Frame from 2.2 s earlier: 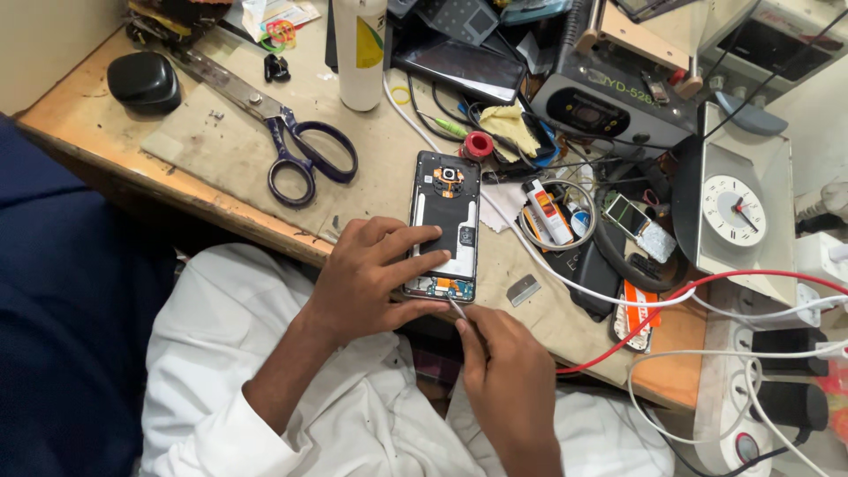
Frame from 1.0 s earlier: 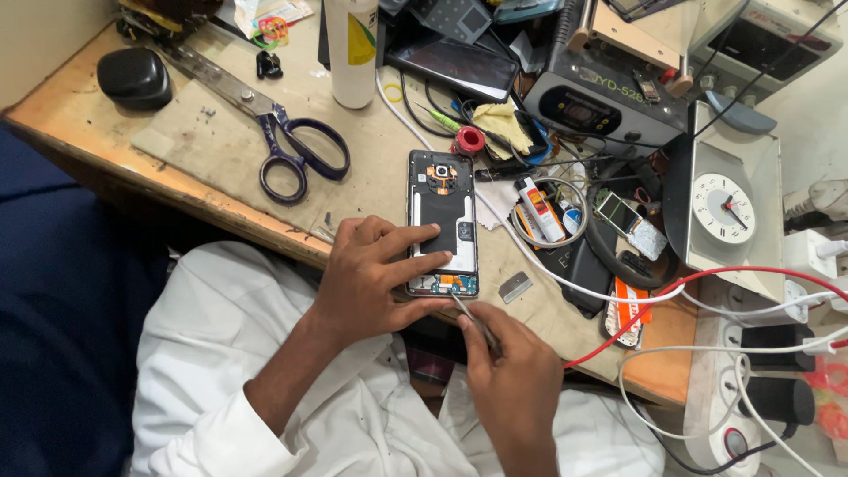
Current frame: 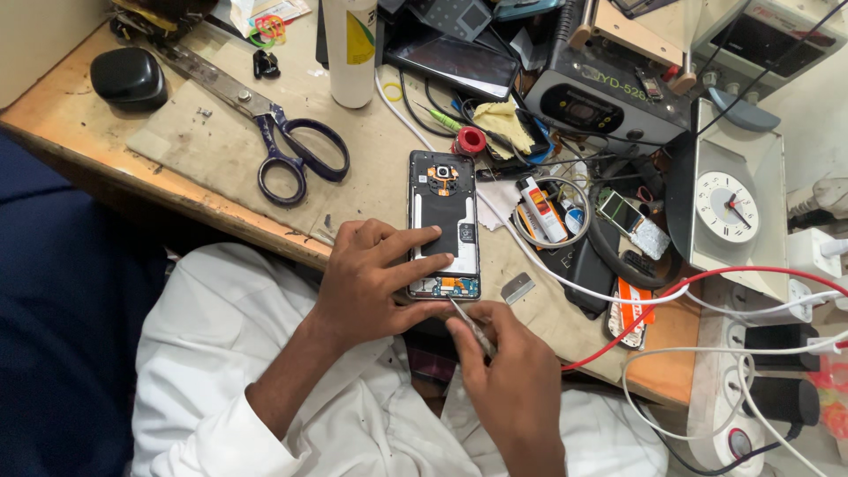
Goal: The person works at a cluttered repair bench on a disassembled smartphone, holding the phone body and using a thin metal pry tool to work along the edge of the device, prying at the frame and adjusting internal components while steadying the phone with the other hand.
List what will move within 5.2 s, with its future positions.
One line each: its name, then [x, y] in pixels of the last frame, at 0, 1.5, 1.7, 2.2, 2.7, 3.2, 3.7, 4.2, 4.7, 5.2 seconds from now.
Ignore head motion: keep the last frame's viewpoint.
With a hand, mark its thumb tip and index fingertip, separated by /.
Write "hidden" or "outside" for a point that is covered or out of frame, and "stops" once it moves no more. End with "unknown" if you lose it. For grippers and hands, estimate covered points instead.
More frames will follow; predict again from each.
opened black smartphone: [443, 225] [445, 225] [444, 226] [445, 226] [445, 226] [445, 227] [443, 225] [455, 230] [463, 235] [464, 234]
thin metal tweezers: [477, 331] [474, 328] [475, 328] [470, 322] [466, 323] [466, 330] [471, 331] [491, 333] [509, 337] [505, 339]
left hand: [449, 313]/[445, 260] [446, 309]/[445, 258] [447, 311]/[445, 258] [448, 312]/[445, 259] [447, 311]/[446, 258] [446, 310]/[445, 259] [444, 311]/[445, 256] [432, 314]/[446, 278] [453, 319]/[453, 295] [454, 317]/[453, 296]
right hand: [462, 323]/[470, 318] [462, 323]/[469, 309] [461, 322]/[465, 310] [466, 319]/[467, 314] [455, 322]/[463, 319] [452, 323]/[464, 316] [455, 322]/[459, 307] [482, 329]/[489, 316] [498, 334]/[503, 320] [489, 330]/[502, 312]

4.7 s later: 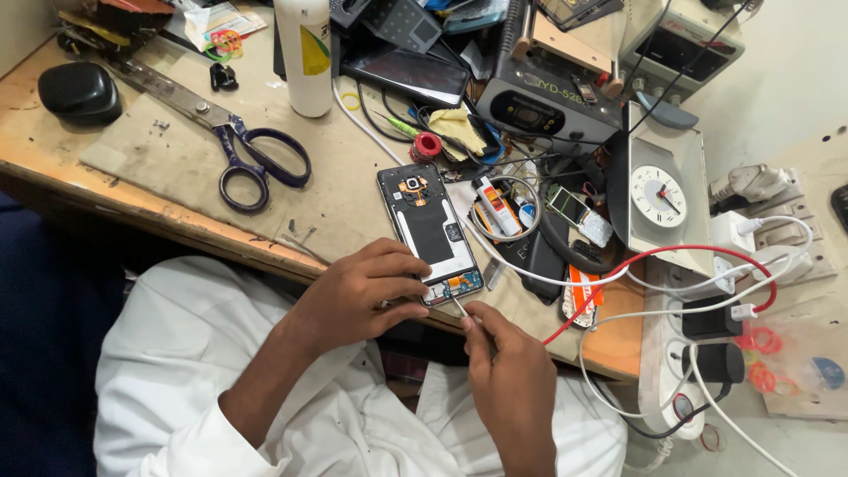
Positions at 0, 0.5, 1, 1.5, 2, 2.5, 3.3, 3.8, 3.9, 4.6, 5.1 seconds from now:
thin metal tweezers: [477, 329] [474, 331] [473, 332] [477, 330] [472, 333] [473, 335] [477, 342] [454, 346] [442, 350] [415, 181] [440, 246]
small gray razor blade: [494, 273] [494, 273] [494, 273] [494, 273] [494, 273] [494, 273] [494, 273] [494, 273] [494, 273] [512, 262] [462, 220]
left hand: [423, 314]/[421, 292] [424, 313]/[421, 292] [426, 313]/[423, 292] [426, 313]/[423, 292] [426, 314]/[423, 293] [427, 313]/[423, 292] [426, 316]/[422, 295] [443, 362]/[458, 325] [438, 356]/[454, 317] [409, 198]/[419, 176] [457, 254]/[463, 218]
right hand: [467, 327]/[471, 314] [458, 323]/[469, 305] [459, 318]/[467, 309] [465, 316]/[471, 311] [458, 324]/[469, 322] [460, 324]/[471, 319] [456, 329]/[467, 320] [460, 340]/[471, 327] [465, 326]/[473, 310] [527, 267]/[527, 259] [494, 254]/[486, 261]

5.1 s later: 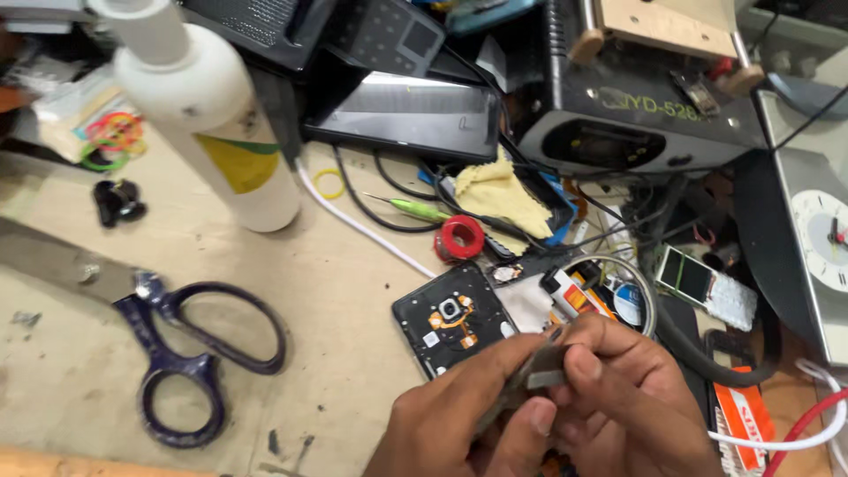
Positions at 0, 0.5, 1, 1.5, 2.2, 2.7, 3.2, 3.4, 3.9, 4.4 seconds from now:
thin metal tweezers: [510, 391] [498, 410] [499, 394] [499, 391] [492, 400] [471, 402] [465, 419] [466, 413] [612, 409] [740, 344]
small gray razor blade: [546, 367] [543, 398] [530, 388] [526, 383] [530, 383] [573, 358] [620, 360] [594, 358] [603, 356] [603, 356]
left hand: [541, 405]/[535, 335] [543, 418]/[534, 356] [533, 405]/[523, 361] [531, 399]/[527, 358] [522, 399]/[519, 364] [510, 393]/[514, 363] [510, 409]/[508, 390] [511, 412]/[516, 383] outside/[561, 371] outside/[599, 408]
right hand: [581, 362]/[568, 367] [578, 383]/[567, 401] [562, 379]/[557, 397] [565, 379]/[554, 390] [568, 382]/[557, 391] [610, 367]/[610, 354] [630, 364]/[623, 337] [632, 358]/[646, 314] [613, 423]/[606, 356] [731, 376]/[764, 339]

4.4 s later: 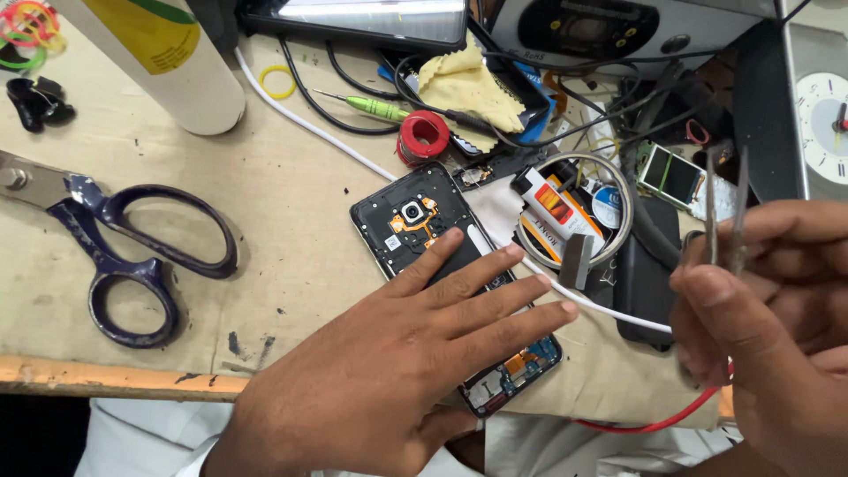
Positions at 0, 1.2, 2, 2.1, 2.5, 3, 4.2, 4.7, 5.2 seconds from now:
opened black smartphone: [454, 286] [362, 311] [346, 323] [345, 322] [345, 325] [344, 325] [341, 323] stops
thin metal tweezers: [725, 245] [558, 340] [553, 351] [548, 352] [542, 356] [536, 347] [543, 347] [533, 340] [526, 333]
left hand: [460, 429]/[569, 307] [492, 325]/[421, 211] [465, 350]/[438, 242] [464, 349]/[442, 244] [465, 354]/[447, 247] [466, 355]/[448, 252] [462, 356]/[445, 249] stops
right hand: [713, 277]/[751, 238] [566, 368]/[555, 305] [561, 381]/[550, 331] [554, 380]/[541, 328] [546, 374]/[541, 333] [540, 369]/[534, 336] [549, 375]/[553, 343] [538, 365]/[546, 343] [525, 357]/[531, 342]

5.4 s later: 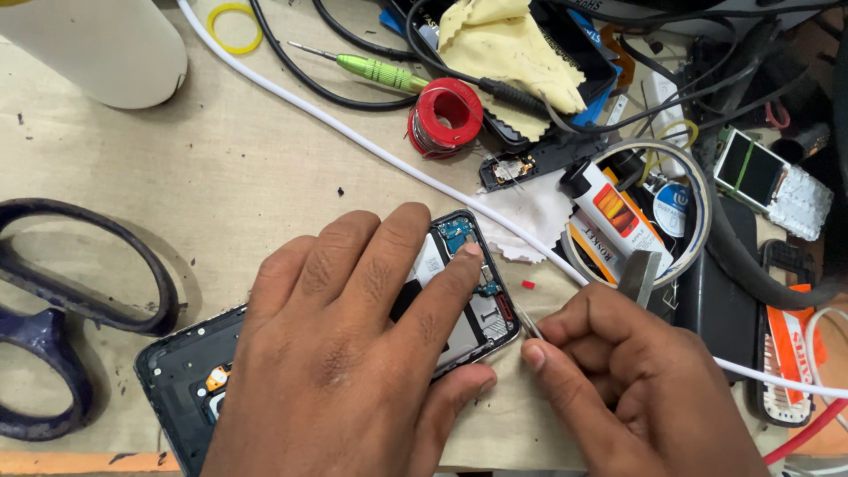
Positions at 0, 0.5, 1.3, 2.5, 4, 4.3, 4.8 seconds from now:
opened black smartphone: [330, 347] [332, 345] [345, 340] [345, 342] [410, 297] [358, 337] [349, 337]
thin metal tweezers: [537, 334] [533, 328] [554, 316] [569, 346] [613, 273] [567, 309] [555, 327]
left hand: [485, 392]/[465, 259] [481, 386]/[466, 260] [486, 385]/[476, 259] [521, 418]/[490, 375] [528, 362]/[541, 344] [494, 367]/[479, 258] [491, 368]/[470, 248]
right hand: [534, 364]/[542, 347] [526, 352]/[533, 341] [560, 346]/[564, 333] [583, 385]/[580, 345] [575, 280]/[586, 260] [570, 337]/[573, 312] [549, 349]/[550, 327]

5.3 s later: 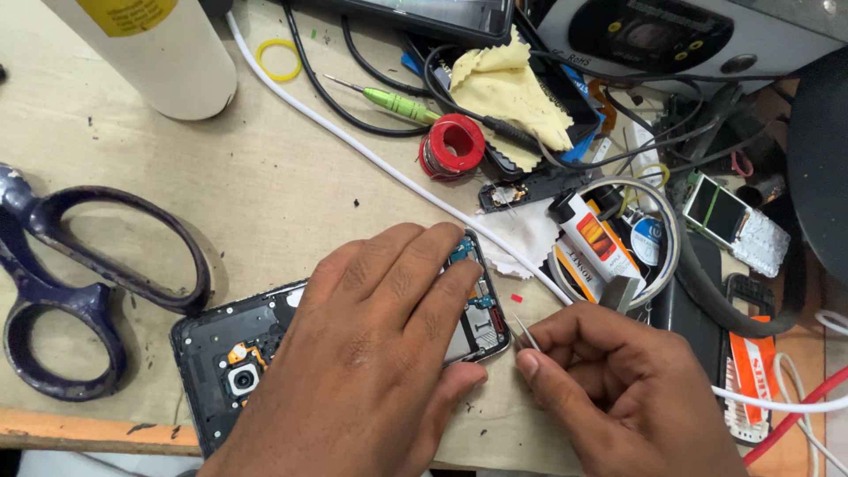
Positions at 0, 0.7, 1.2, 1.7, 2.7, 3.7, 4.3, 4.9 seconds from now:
opened black smartphone: [342, 341] [340, 341] [349, 336] [359, 328] [374, 323] [369, 327] stops
thin metal tweezers: [533, 344] [520, 335] [532, 326] [566, 350] [681, 351] [614, 367] stops
left hand: [474, 384]/[468, 270] [470, 383]/[461, 287] [476, 387]/[465, 273] [485, 385]/[460, 267] [493, 378]/[472, 274] stops
right hand: [527, 368]/[530, 353] [513, 358]/[517, 353] [531, 347]/[536, 332] [531, 336]/[518, 293] [608, 310]/[601, 286] [548, 323]/[561, 305] stops

